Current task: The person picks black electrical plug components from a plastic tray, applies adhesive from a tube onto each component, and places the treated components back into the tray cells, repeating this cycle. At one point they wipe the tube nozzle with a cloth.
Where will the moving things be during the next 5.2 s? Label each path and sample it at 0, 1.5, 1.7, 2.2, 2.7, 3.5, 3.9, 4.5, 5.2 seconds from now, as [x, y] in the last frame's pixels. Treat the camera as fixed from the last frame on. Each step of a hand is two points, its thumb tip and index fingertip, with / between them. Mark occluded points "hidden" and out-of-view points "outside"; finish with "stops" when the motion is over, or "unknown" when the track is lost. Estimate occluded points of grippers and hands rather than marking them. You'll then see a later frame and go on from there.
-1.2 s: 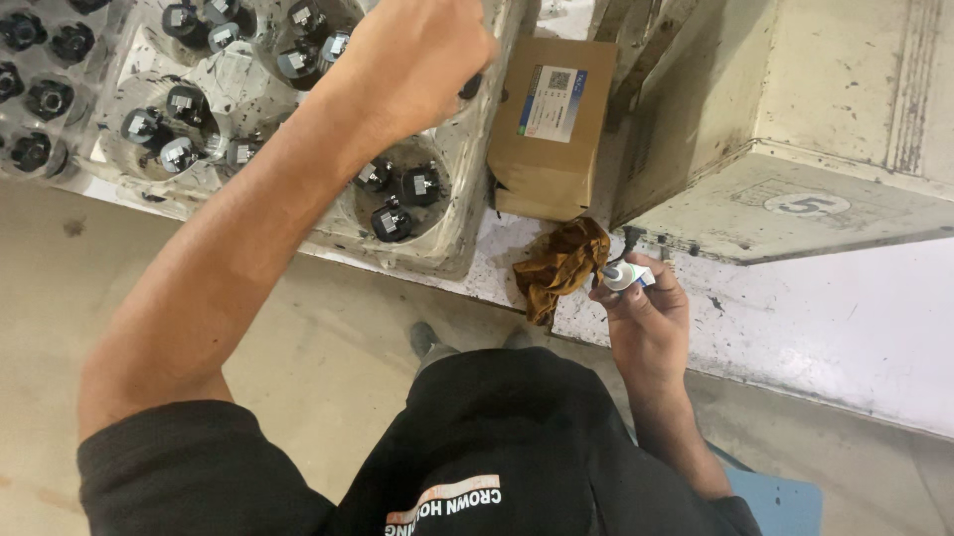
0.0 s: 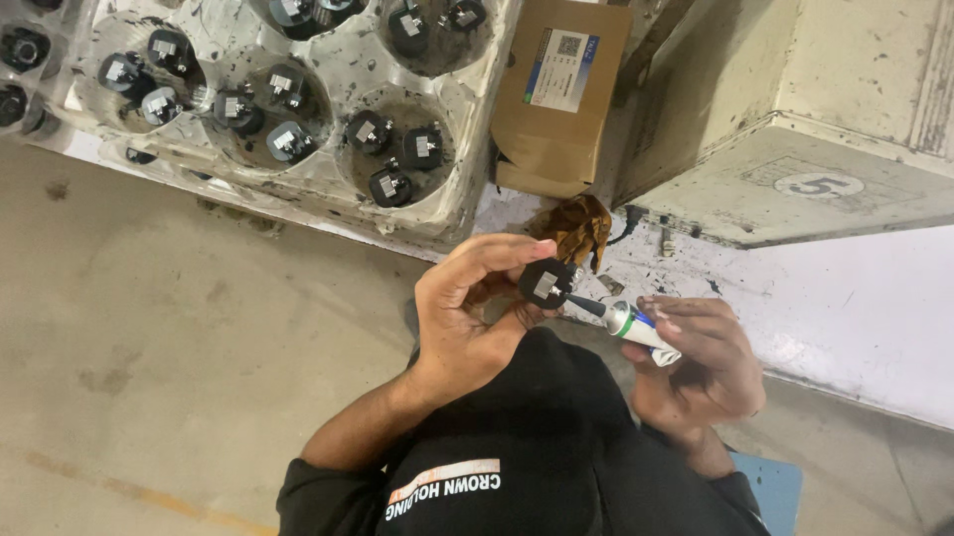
white adhesive tube with dark nozzle: [629, 323] [657, 330] [660, 328] [650, 331] [642, 325] [693, 323] [658, 284] [553, 301] [464, 265]
black plug component: [546, 283] [573, 295] [579, 300] [581, 311] [581, 306] [549, 298] [411, 42] [419, 50] [407, 45]
black plug component: [465, 15] [465, 15] [465, 15] [465, 15] [465, 15] [465, 15] [465, 15] outside outside
left hand: [550, 304]/[545, 248] [577, 319]/[575, 264] [576, 322]/[586, 271] [572, 329]/[582, 285] [566, 322]/[578, 288] [543, 319]/[545, 262] [407, 77]/[416, 10] [397, 42]/[430, 21] outside
right hand: [626, 332]/[665, 323] [653, 341]/[693, 339] [665, 343]/[715, 346] [643, 339]/[691, 353] [637, 331]/[679, 348] [704, 335]/[748, 343] [674, 294]/[713, 305] [553, 317]/[601, 331] [451, 277]/[492, 288]

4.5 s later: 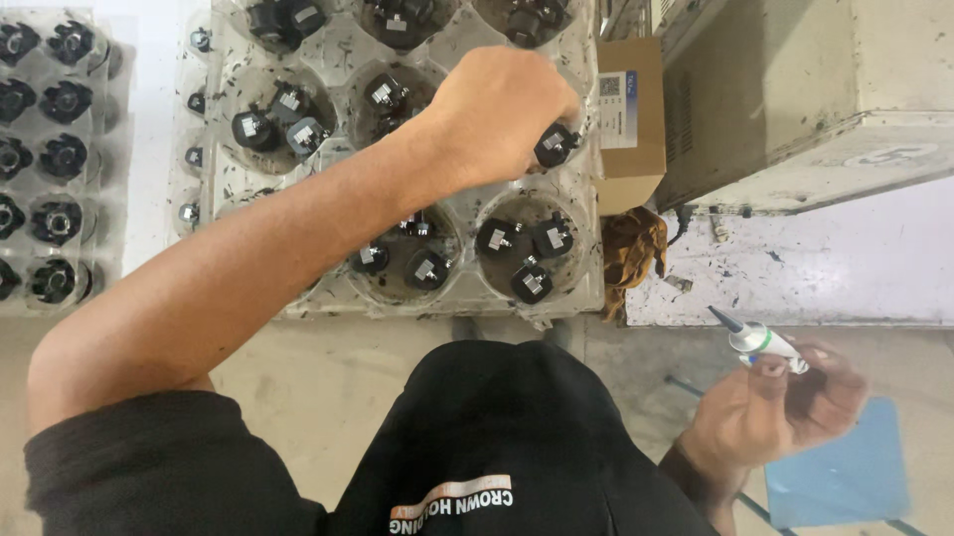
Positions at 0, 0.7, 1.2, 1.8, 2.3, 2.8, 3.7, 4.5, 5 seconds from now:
white adhesive tube with dark nozzle: [760, 344] [658, 331] [558, 333] [447, 365] [443, 366] [446, 371] [446, 360] [523, 370] [605, 375]
black plug component: [550, 71] [540, 42] [356, 290] [379, 327] [384, 330] [387, 327] [414, 340] [403, 337] [508, 58]
left hand: [530, 142]/[563, 118] [548, 58]/[528, 24] [309, 336]/[312, 259] [350, 350]/[325, 304] [355, 358]/[331, 301] [360, 357]/[335, 299] [372, 374]/[374, 321] [369, 365]/[360, 307] [478, 62]/[493, 35]
right hand: [774, 360]/[828, 362] [653, 347]/[698, 347] [554, 353]/[600, 355] [446, 375]/[476, 395] [446, 367]/[467, 392] [447, 374]/[466, 396] [449, 359]/[474, 379] [513, 383]/[569, 391] [608, 396]/[659, 410]

